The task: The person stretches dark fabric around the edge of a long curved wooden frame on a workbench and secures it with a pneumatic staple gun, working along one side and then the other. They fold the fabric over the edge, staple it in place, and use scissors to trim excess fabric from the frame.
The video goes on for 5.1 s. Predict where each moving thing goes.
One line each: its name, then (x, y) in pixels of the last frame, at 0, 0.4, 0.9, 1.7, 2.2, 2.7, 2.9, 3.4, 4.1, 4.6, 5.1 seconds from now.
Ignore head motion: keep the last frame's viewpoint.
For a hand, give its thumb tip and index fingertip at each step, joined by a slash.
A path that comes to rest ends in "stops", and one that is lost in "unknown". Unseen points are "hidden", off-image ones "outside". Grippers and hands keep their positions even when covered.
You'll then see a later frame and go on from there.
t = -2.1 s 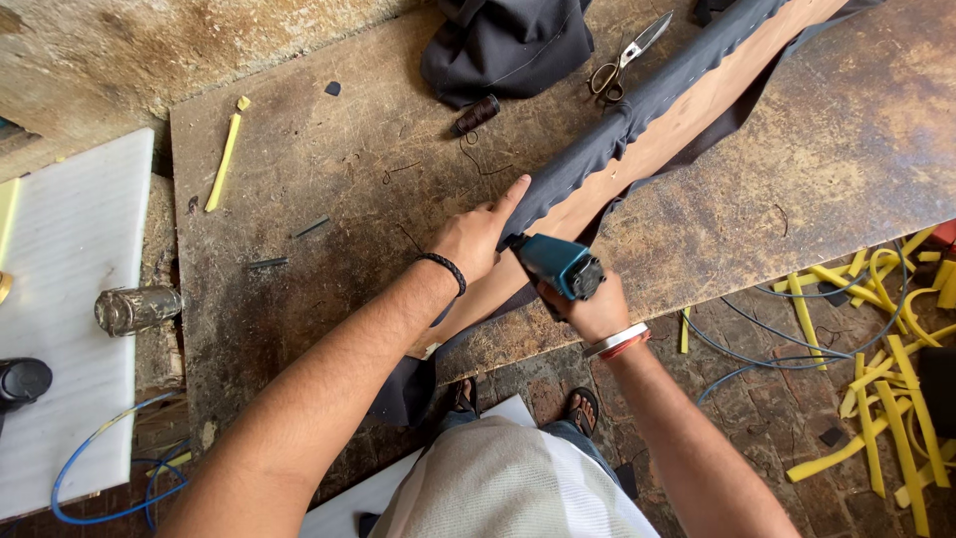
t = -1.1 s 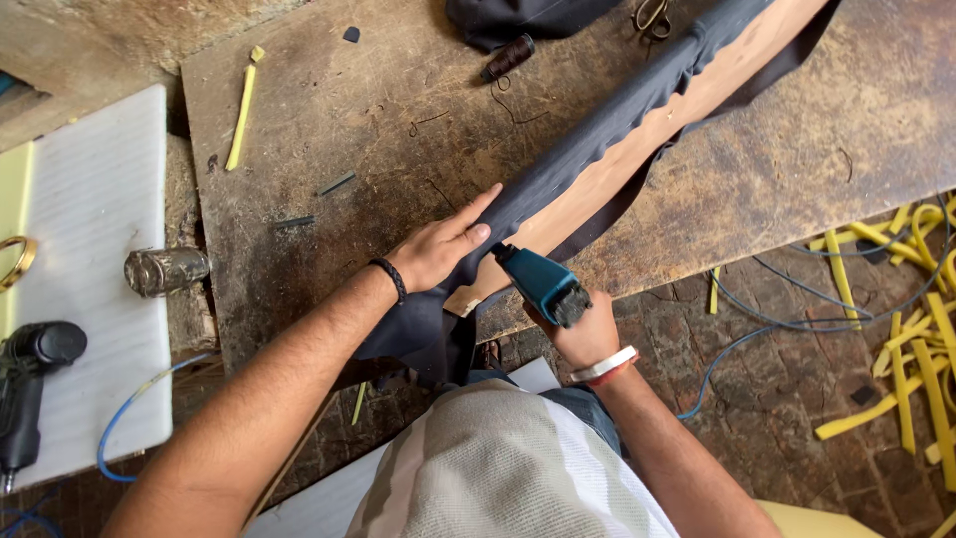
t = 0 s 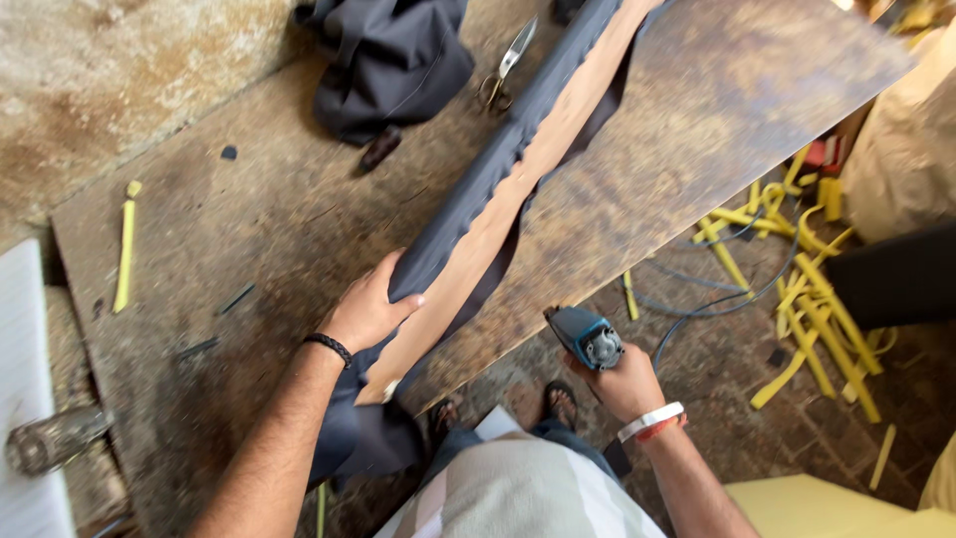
blue pneumatic staple gun: (586, 338) (676, 315) (673, 225) (719, 110) (748, 92) stops
long wooden frame covered in dark fabric: (545, 127) (602, 66) (621, 24) (623, 2) (653, 26) (653, 43) (659, 80) (675, 138) (710, 146) (741, 105) (690, 129)
left hand: (421, 300)/(403, 247) (481, 219)/(482, 146) (572, 108)/(571, 22) (584, 58)/(557, 39) (616, 105)/(591, 83) (625, 96)/(620, 76) (668, 181)/(627, 170) (646, 198)/(619, 198) (631, 178)/(517, 183) (743, 128)/(672, 115) (714, 119)/(653, 122)
right hand: (571, 362)/(585, 361) (653, 342)/(662, 329) (665, 264)/(670, 226) (697, 153)/(688, 114) (675, 13)/outside (668, 34)/(673, 21) (703, 19)/outside (748, 64)/(750, 26) (814, 76)/(812, 60) (812, 42)/(781, 37) (715, 110)/(683, 100)

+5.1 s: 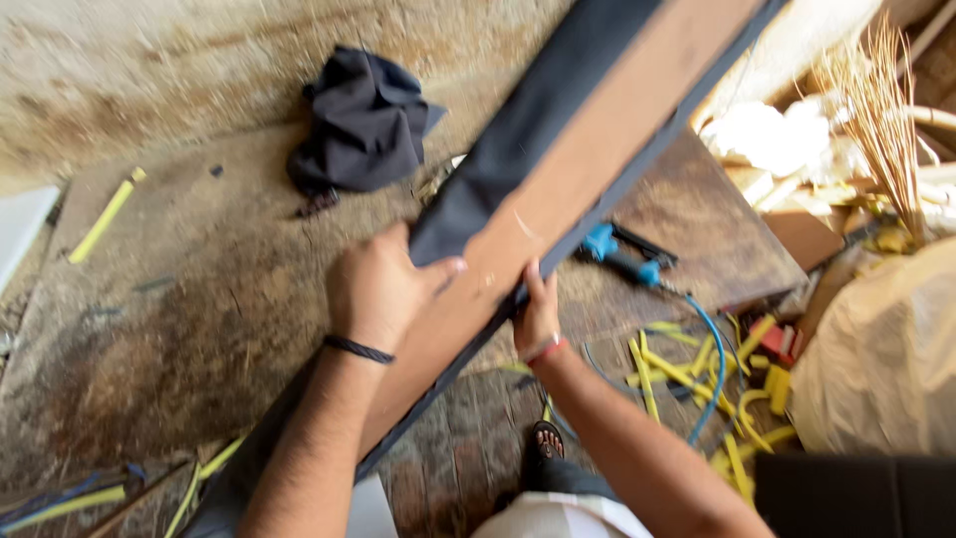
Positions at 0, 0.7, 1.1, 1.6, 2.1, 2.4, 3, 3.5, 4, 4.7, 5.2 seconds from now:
blue pneumatic staple gun: (624, 254) (624, 254) (624, 254) (624, 251) (628, 213) (628, 213) (628, 213) (644, 213) (654, 168) (660, 97) (637, 150)
long wooden frame covered in dark fabric: (485, 269) (512, 204) (508, 201) (499, 211) (535, 187) (555, 183) (564, 170) (545, 184) (551, 174) stops
left hand: (459, 266)/(410, 253) (502, 192)/(479, 185) (511, 204)/(497, 186) (510, 205)/(505, 171) (558, 184)/(553, 140) (605, 135)/(595, 129) (657, 90)/(651, 66) (595, 125)/(608, 80) (591, 127)/(605, 80) (583, 129)/(603, 82) (583, 134)/(595, 81)
right hand: (532, 261)/(531, 244) (515, 213)/(515, 228) (541, 205)/(537, 210) (607, 289)/(617, 258) (615, 178)/(617, 186) (658, 90)/(636, 96) (653, 103)/(634, 109) (584, 236)/(607, 238) (629, 205)/(633, 207) (633, 141)/(640, 146) (618, 187)/(627, 193)

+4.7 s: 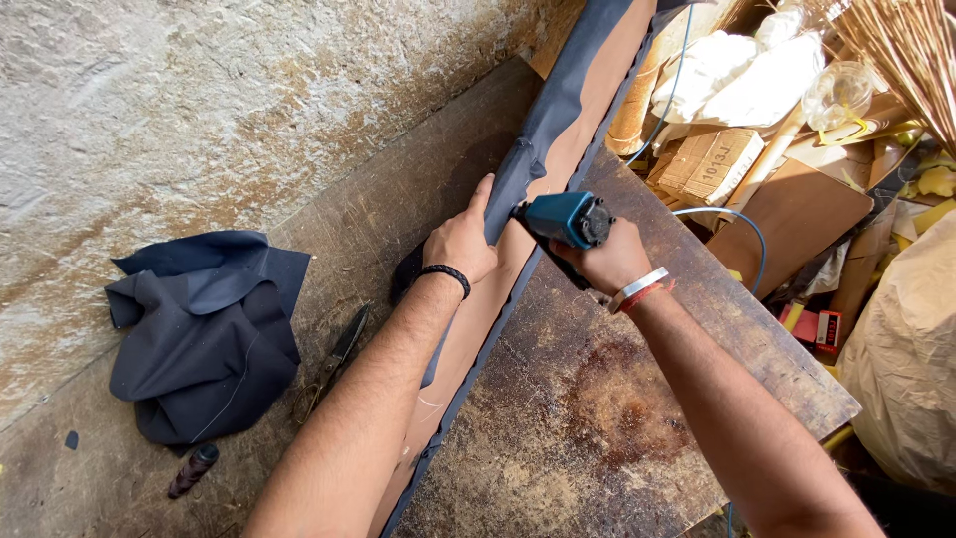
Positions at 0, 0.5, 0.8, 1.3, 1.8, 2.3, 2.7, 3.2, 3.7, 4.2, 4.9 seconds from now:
blue pneumatic staple gun: (568, 224) (565, 274) (613, 349) (608, 357) (608, 357) (608, 357) (608, 357) (608, 357) (608, 338) (534, 266) (536, 312)
long wooden frame covered in dark fabric: (466, 329) (464, 330) (449, 350) (412, 416) (445, 407) (468, 386) (476, 359) (458, 345) (456, 345) stops
left hand: (483, 251)/(485, 173) (485, 260)/(473, 181) (445, 350)/(423, 299) (423, 427)/(392, 369) (455, 450)/(438, 359) (474, 328)/(486, 284) (544, 253)/(523, 195) (473, 284)/(465, 217) (460, 291)/(455, 219) (461, 294)/(454, 221) (459, 318)/(439, 241)
right hand: (556, 251)/(569, 243) (559, 297)/(574, 289) (557, 359)/(568, 329) (481, 369)/(472, 374) (550, 254)/(525, 261) (557, 241)/(541, 250) (528, 251)/(517, 258) (494, 248)/(491, 262) (605, 368)/(607, 315) (536, 275)/(547, 261) (530, 332)/(543, 315)

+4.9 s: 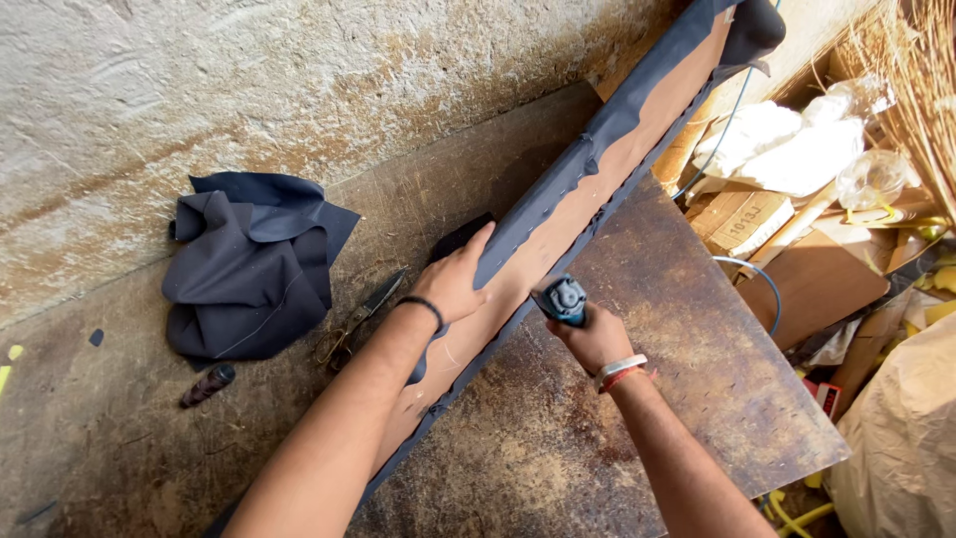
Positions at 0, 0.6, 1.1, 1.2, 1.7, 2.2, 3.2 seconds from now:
blue pneumatic staple gun: (563, 302) (604, 373) (604, 373) (604, 373) (604, 373) (601, 359) (493, 342)
long wooden frame covered in dark fabric: (478, 314) (444, 367) (465, 390) (469, 384) (453, 358) (455, 346) (442, 354)
left hand: (488, 295)/(487, 220) (448, 396)/(441, 324) (475, 355)/(491, 317) (507, 349)/(509, 296) (481, 319)/(476, 263) (458, 318)/(462, 253) (441, 331)/(447, 262)
right hand: (549, 326)/(562, 315) (505, 319)/(485, 333) (560, 312)/(541, 307) (547, 312)/(524, 300) (507, 284)/(491, 296) (595, 372)/(613, 328) (493, 357)/(510, 345)

